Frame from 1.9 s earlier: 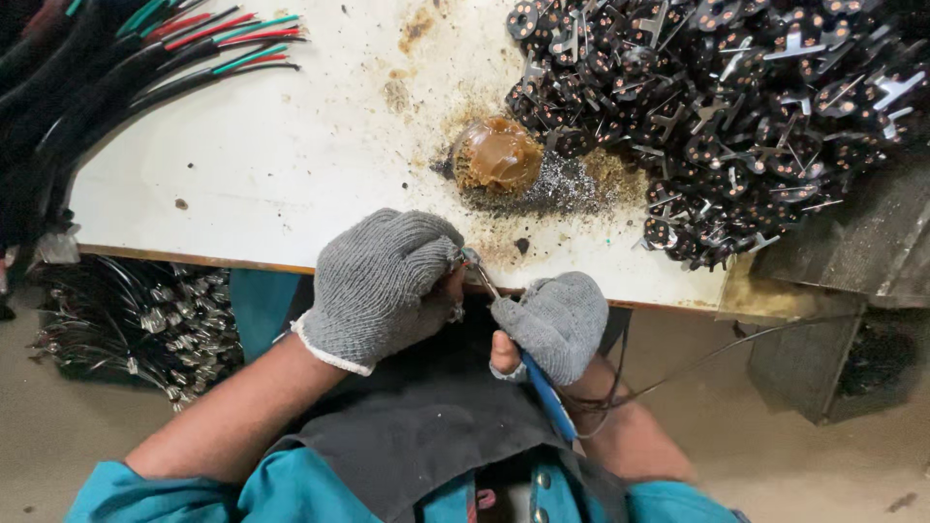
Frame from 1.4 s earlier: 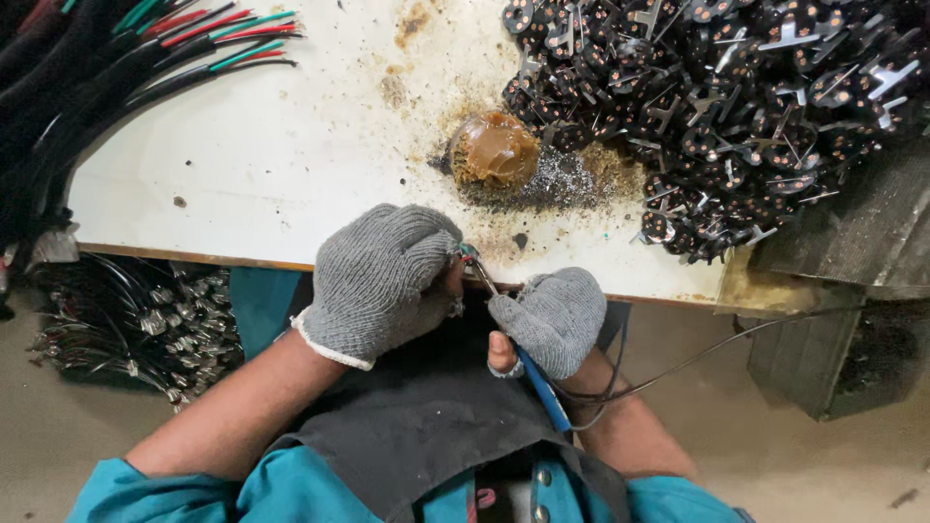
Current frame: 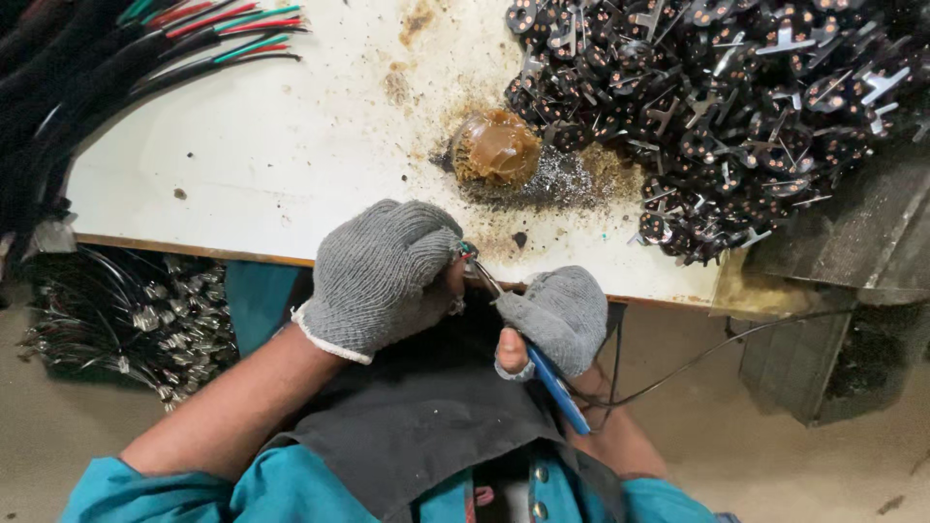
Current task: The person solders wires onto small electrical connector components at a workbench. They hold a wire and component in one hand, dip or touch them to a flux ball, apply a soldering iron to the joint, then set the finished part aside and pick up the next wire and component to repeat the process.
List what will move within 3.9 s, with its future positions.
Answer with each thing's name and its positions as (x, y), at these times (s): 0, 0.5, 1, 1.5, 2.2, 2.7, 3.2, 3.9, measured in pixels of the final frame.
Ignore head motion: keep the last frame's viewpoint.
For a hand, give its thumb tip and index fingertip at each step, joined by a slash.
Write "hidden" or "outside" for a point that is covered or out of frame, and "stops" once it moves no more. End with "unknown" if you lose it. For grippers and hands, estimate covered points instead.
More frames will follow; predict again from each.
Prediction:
blue-handled soldering iron: (535, 354) (549, 329) (695, 266) (705, 246) (689, 249) (548, 291) (544, 272) (538, 288)
black three-wire cable with round connector: (465, 251) (465, 249) (464, 245) (467, 244) (467, 244) (464, 244) (468, 239) (415, 268)
small round black connector: hidden hidden hidden (660, 195) (658, 219) (488, 259) (505, 227) (504, 227)
left hand: (454, 267)/(451, 249) (454, 263)/(450, 246) (452, 249)/(448, 242) (455, 251)/(450, 240) (456, 248)/(451, 239) (451, 252)/(447, 240) (461, 248)/(451, 237) (368, 298)/(370, 266)
right hand: (501, 327)/(502, 305) (508, 319)/(524, 296) (641, 223)/(681, 224) (634, 201)/(733, 196) (634, 195)/(710, 197) (497, 266)/(503, 253) (504, 232)/(521, 221) (501, 246)/(506, 245)

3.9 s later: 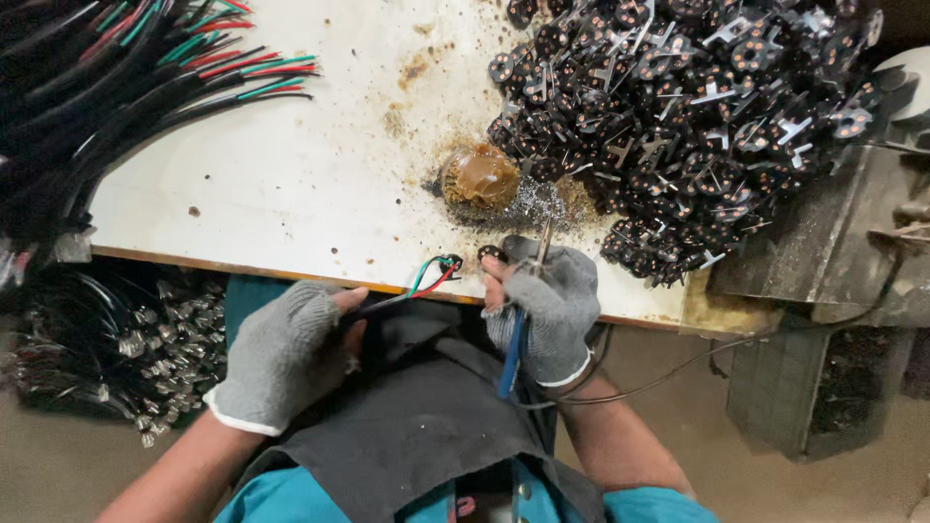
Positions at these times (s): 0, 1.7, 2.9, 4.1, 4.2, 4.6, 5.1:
blue-handled soldering iron: (522, 312) (506, 302) (563, 323) (577, 363) (569, 370) (556, 329) (561, 330)
black three-wire cable with round connector: (407, 293) outside hidden hidden hidden hidden hidden
small round black connector: (490, 256) (469, 257) (480, 258) stops
black cable with red and green wires: hidden hidden (402, 285) (439, 334) (433, 328) (428, 307) (428, 309)
left hand: (361, 322)/(364, 291) outside (356, 318)/(336, 302) (462, 352)/(482, 304) (458, 330)/(483, 317) (455, 314)/(447, 314) (458, 324)/(448, 312)
right hand: (487, 273)/(492, 271) (461, 270)/(480, 254) (476, 318)/(514, 275) (490, 332)/(501, 327) (480, 339)/(489, 338) (471, 331)/(491, 310) (485, 316)/(492, 310)

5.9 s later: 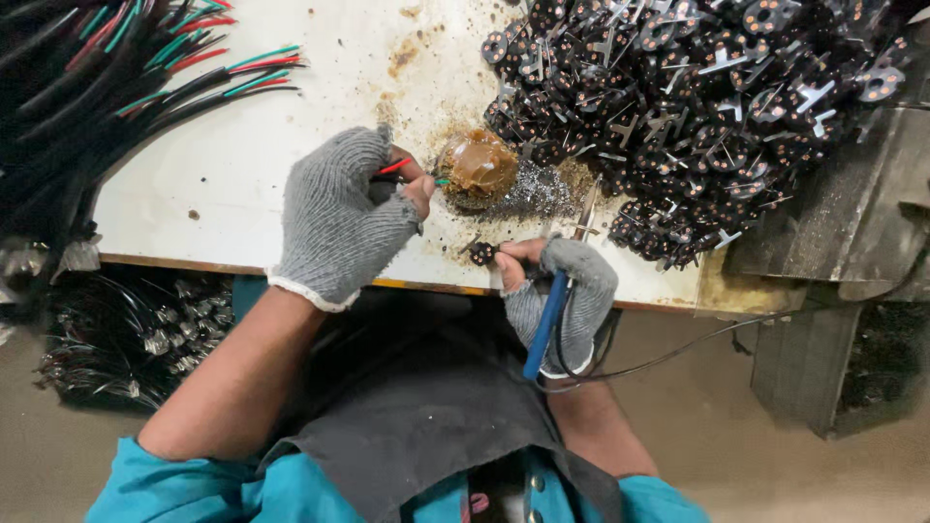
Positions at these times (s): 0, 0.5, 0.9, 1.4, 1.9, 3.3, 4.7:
blue-handled soldering iron: (558, 288) (537, 294) (546, 307) (534, 352) (528, 356) (523, 368) (543, 290)
small round black connector: (482, 253) (478, 255) (462, 259) (460, 260) (460, 263) (464, 264) (460, 257)
black cable with red and green wires: (395, 173) (392, 179) (428, 277) (434, 269) (437, 271) (445, 275) (452, 267)
left hand: (427, 186)/(406, 185) (428, 187)/(403, 186) (443, 288)/(437, 275) (448, 281)/(432, 267) (444, 281)/(428, 266) (449, 289)/(436, 263) (456, 283)/(437, 257)
right hand: (501, 250)/(544, 248) (481, 276)/(499, 248) (488, 316)/(496, 272) (498, 329)/(503, 315) (499, 330)/(493, 308) (494, 334)/(485, 324) (471, 281)/(505, 255)

